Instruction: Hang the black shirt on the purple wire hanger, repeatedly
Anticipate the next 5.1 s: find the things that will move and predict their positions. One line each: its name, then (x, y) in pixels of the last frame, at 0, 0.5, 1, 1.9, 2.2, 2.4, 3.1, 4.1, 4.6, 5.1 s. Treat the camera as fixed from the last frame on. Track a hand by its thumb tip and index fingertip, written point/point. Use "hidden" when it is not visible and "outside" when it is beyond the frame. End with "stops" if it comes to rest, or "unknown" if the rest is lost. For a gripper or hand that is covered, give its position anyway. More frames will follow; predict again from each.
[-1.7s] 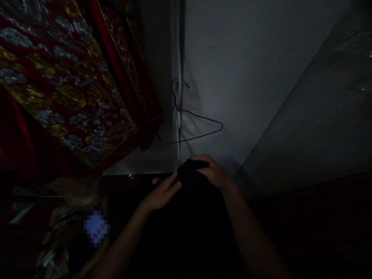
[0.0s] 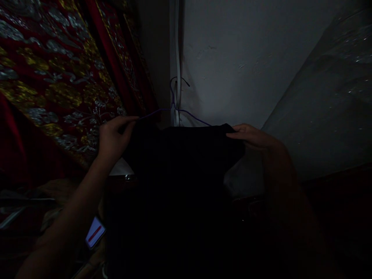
black shirt: (177, 198) (178, 196) (180, 192) (164, 217) (180, 190) (176, 191) (171, 200) (177, 197) (180, 198) (165, 203)
purple wire hanger: (174, 114) (175, 114) (173, 107) (161, 149) (198, 106) (179, 108) (183, 114) stops
left hand: (135, 123)/(140, 119) (148, 120)/(153, 112) (147, 118)/(148, 118) (175, 152)/(183, 146) (134, 150)/(148, 151) (138, 155)/(140, 154) (160, 178)/(153, 171) (173, 180)/(174, 181) (179, 134)/(182, 135) (127, 165)/(129, 170)

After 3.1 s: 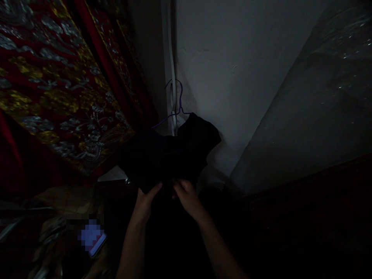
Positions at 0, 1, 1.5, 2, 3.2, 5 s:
black shirt: (171, 201) (178, 198) (180, 199) (166, 205) (175, 216) (185, 199)
left hand: (160, 179)/(153, 173) (173, 181)/(174, 182) (177, 134)/(180, 136) (126, 168)/(128, 173) (155, 189)/(157, 186) (157, 122)/(159, 127)
right hand: (171, 178)/(172, 194) (187, 128)/(187, 137) (181, 136)/(181, 147) (177, 182)/(179, 194) (200, 148)/(197, 150) unknown

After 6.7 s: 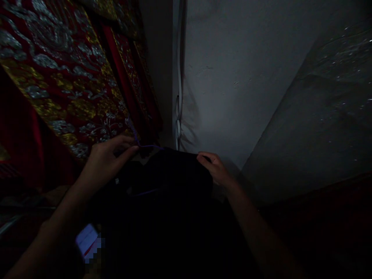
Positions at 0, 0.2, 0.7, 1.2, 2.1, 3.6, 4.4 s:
black shirt: (163, 213) (173, 198) (179, 197) (184, 205) (179, 207) (175, 212) (181, 230)
purple wire hanger: (139, 149) (161, 121) (164, 114) (178, 126) (179, 129) stops
left hand: (137, 149)/(136, 147) (133, 147)/(137, 143) (173, 176)/(173, 176) (175, 195)/(160, 182) (179, 205)/(180, 203) unknown
right hand: (195, 155)/(193, 161) (209, 127)/(208, 131) (218, 119)/(213, 123) (229, 153)/(230, 148) (177, 192)/(182, 203) (184, 183)/(185, 193) (192, 162)/(191, 167)

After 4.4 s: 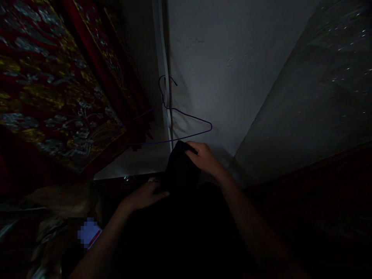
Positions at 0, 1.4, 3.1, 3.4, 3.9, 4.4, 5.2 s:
black shirt: (177, 217) (167, 214) (172, 194) (173, 185) (167, 209) (174, 185) (171, 194)
purple wire hanger: (169, 118) (168, 118) (160, 112) (150, 99) (158, 146) (192, 98) (172, 110)
left hand: (169, 192)/(169, 190) (132, 155)/(129, 163) (135, 126)/(136, 124) (135, 115)/(137, 113) (167, 142)/(172, 147) unknown
right hand: (185, 151)/(184, 156) (192, 141)/(194, 146) (225, 118)/(209, 126) (229, 91)/(211, 104) (172, 165)/(169, 137) (201, 140)/(211, 116) (171, 181)/(171, 190)

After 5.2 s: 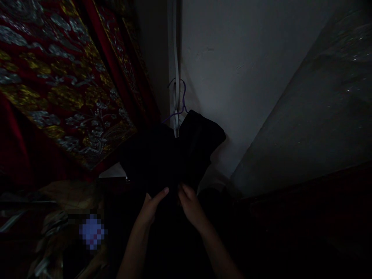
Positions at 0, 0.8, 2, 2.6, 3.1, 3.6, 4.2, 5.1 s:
black shirt: (174, 198) (179, 196) (165, 197) (181, 231) (181, 219) (176, 212) (172, 210) (185, 203)
purple wire hanger: (183, 113) (183, 113) (183, 113) (183, 113) (183, 113) (192, 120) (188, 121) (179, 114)
left hand: (166, 188)/(160, 181) (180, 195)/(182, 199) (118, 162)/(119, 163) (179, 176)/(181, 175) (169, 195)/(164, 197) (148, 160)/(143, 162) (140, 146)/(140, 141) (155, 124)/(160, 126)
right hand: (175, 184)/(175, 194) (181, 177)/(180, 187) (171, 185)/(172, 196) (177, 186)/(171, 182) (192, 146)/(187, 137) (208, 143)/(208, 144) (200, 147)/(202, 152) unknown

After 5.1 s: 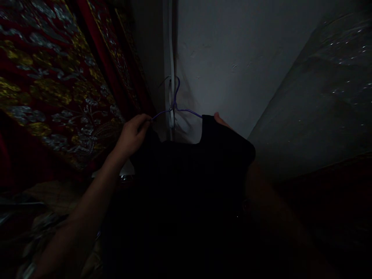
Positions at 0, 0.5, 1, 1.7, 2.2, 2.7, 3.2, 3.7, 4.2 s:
black shirt: (180, 201) (175, 196) (187, 201) (160, 210) (173, 191) (178, 195) (173, 197) stops
purple wire hanger: (175, 112) (175, 115) (169, 112) (127, 136) (170, 105) (171, 112) stops
left hand: (150, 123)/(155, 124) (136, 126)/(137, 127) (160, 111)/(169, 118) (134, 133)/(133, 126) (162, 162)/(164, 155) (173, 188)/(169, 194) (173, 191)/(159, 175) (172, 191)/(159, 178) (170, 188)/(168, 182)

